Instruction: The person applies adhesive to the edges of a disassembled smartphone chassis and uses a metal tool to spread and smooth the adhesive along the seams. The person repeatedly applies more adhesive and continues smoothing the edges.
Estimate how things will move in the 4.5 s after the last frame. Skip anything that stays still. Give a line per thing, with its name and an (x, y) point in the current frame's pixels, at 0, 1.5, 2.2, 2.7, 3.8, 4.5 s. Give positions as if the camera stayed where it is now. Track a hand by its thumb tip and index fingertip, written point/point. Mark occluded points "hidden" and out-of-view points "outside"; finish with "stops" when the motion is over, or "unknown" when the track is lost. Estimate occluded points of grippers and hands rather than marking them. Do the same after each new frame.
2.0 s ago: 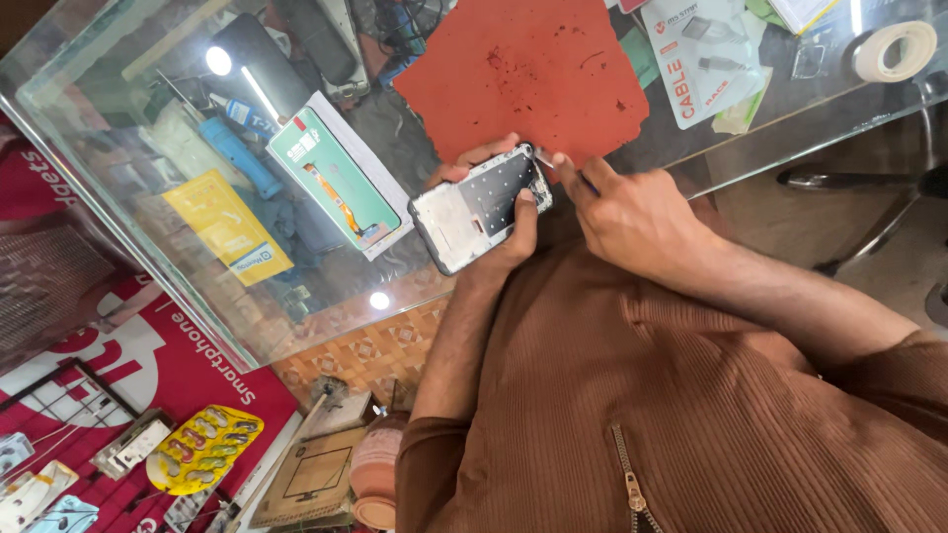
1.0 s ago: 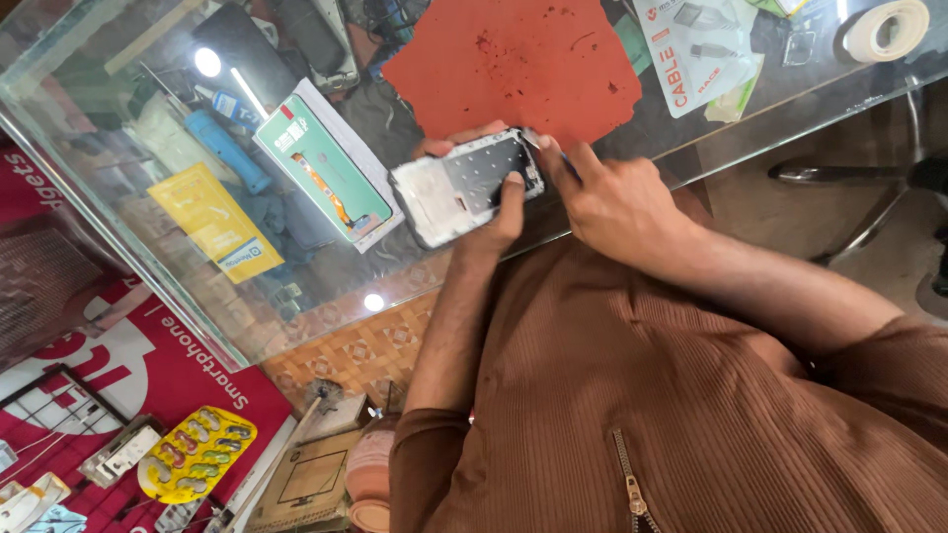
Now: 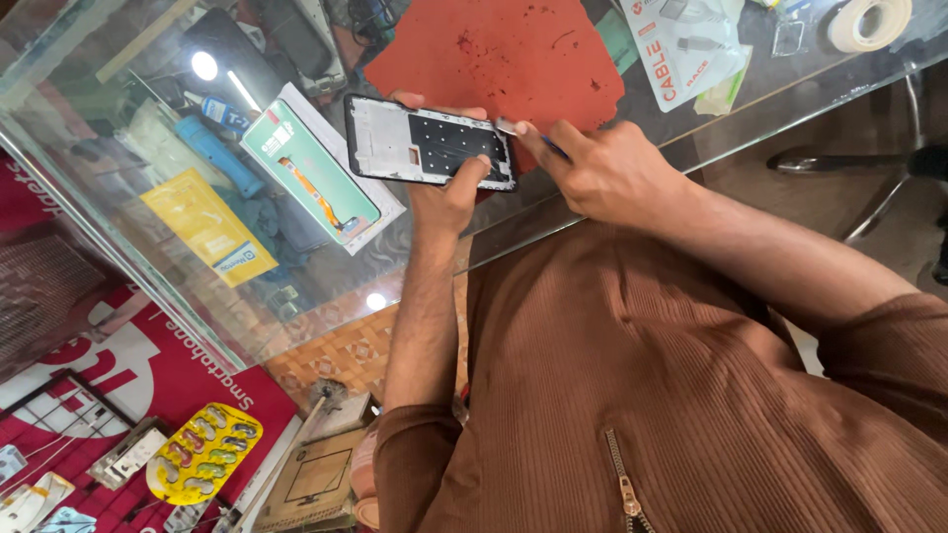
disassembled smartphone chassis: (431, 144) (434, 159) (423, 169) (452, 177) (418, 173) (428, 162)
blue-handled metal tool: (545, 142) (537, 142) (535, 143) (586, 124) (488, 115) (494, 107)
left hand: (478, 161)/(449, 115) (485, 167)/(454, 127) (477, 166)/(420, 121) (494, 139)/(415, 127) (457, 145)/(391, 124) (467, 138)/(409, 115)
right hand: (567, 172)/(527, 124) (551, 167)/(513, 127) (551, 168)/(509, 128) (617, 142)/(569, 102) (521, 138)/(485, 96) (532, 135)/(497, 84)

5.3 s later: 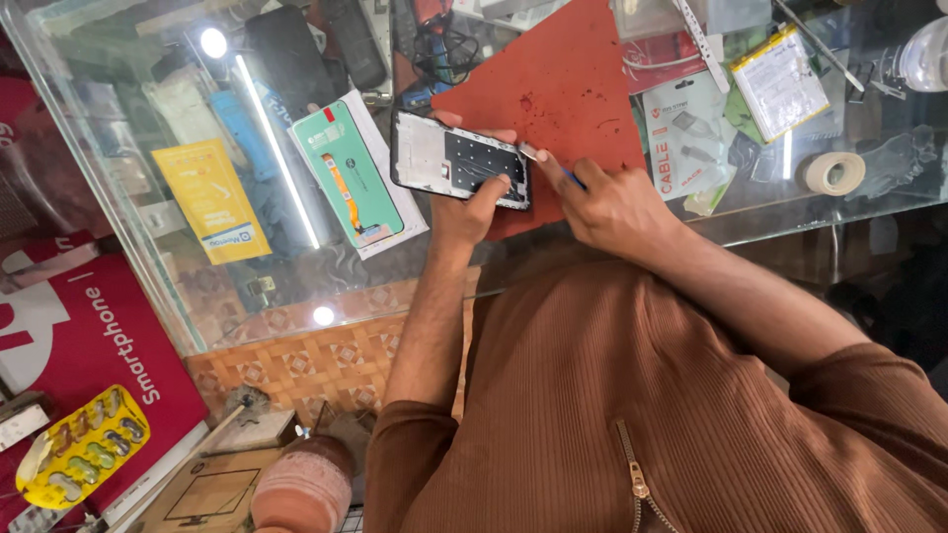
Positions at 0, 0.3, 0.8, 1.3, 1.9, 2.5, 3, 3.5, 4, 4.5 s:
disassembled smartphone chassis: (461, 161) (458, 158) (463, 163) (489, 213) (491, 216) (497, 218) (503, 172) (504, 160) (517, 162) (531, 145)
blue-handled metal tool: (567, 176) (573, 179) (573, 177) (581, 209) (580, 210) (583, 215) (592, 199) (594, 197) (611, 189) (583, 160)
left hand: (501, 180)/(494, 143) (499, 177)/(467, 125) (504, 181)/(482, 133) (525, 196)/(479, 175) (528, 200)/(483, 175) (534, 202)/(489, 181) (527, 175)/(499, 125) (526, 167)/(503, 117) (536, 171)/(524, 121) (534, 138)/(478, 73)
right hand: (571, 200)/(548, 154) (573, 203)/(549, 158) (576, 204)/(556, 157) (582, 228)/(561, 180) (585, 234)/(566, 183) (606, 256)/(584, 209) (612, 232)/(597, 186) (610, 220)/(591, 176) (630, 212)/(608, 168) (601, 184)/(584, 136)

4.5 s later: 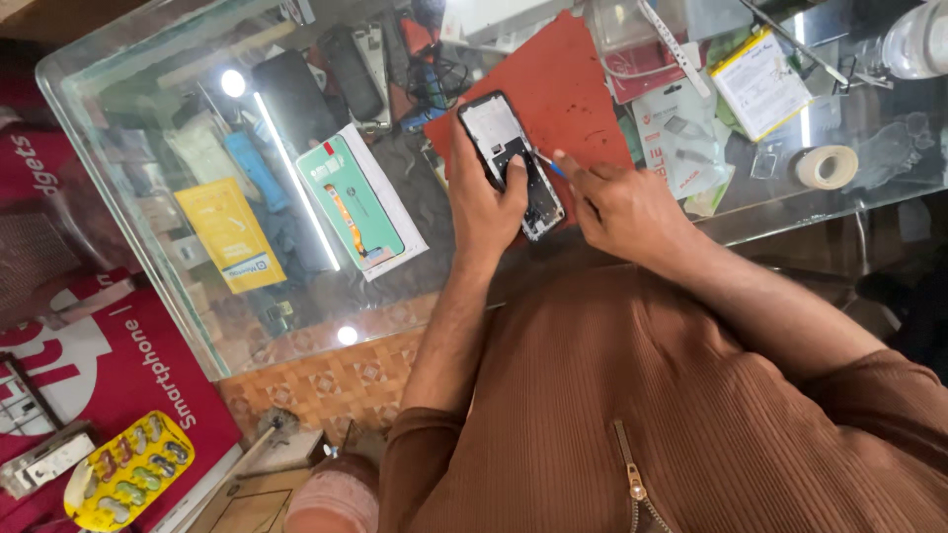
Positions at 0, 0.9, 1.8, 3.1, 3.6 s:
blue-handled metal tool: (561, 173) (534, 122) (539, 129) (574, 202) (576, 254)
left hand: (514, 156)/(455, 101) (516, 158)/(462, 97) (517, 161)/(463, 100) (514, 164)/(465, 110) (506, 167)/(446, 121)
right hand: (581, 194)/(560, 150) (551, 144)/(529, 98) (565, 156)/(542, 110) (598, 225)/(578, 187) (604, 260)/(584, 222)

